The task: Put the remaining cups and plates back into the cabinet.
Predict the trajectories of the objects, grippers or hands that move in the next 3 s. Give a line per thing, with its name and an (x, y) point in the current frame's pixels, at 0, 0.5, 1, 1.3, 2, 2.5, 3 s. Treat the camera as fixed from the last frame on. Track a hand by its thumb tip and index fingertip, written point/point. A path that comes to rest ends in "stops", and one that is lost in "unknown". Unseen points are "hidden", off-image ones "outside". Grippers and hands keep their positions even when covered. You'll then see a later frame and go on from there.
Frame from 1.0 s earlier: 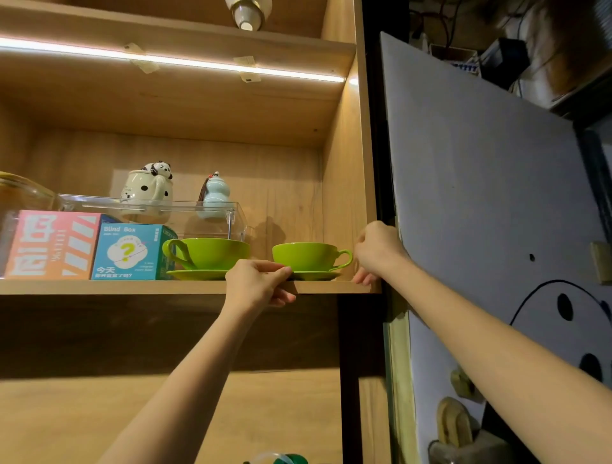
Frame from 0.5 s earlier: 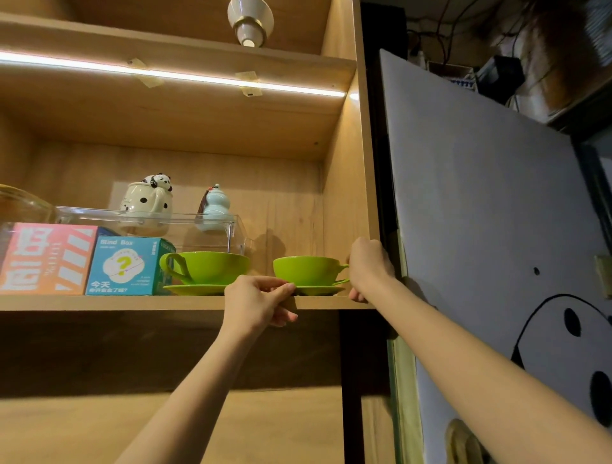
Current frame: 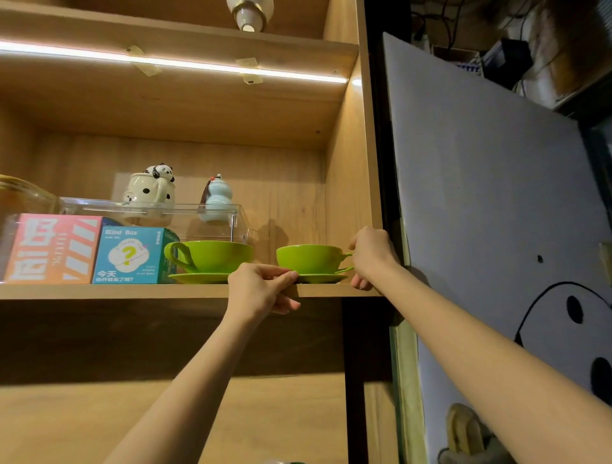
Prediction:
left hand: (297, 276)/(295, 273) (215, 244)/(209, 241) (155, 242)/(171, 255) (178, 242)/(190, 238) (175, 248)/(196, 258) (181, 260)/(185, 240) (176, 258)/(185, 242)
right hand: (361, 244)/(353, 253) (291, 221)/(283, 223) (173, 236)/(191, 252) (179, 231)/(200, 252) (258, 248)/(262, 245) (266, 255)/(264, 250) (266, 258)/(266, 253)

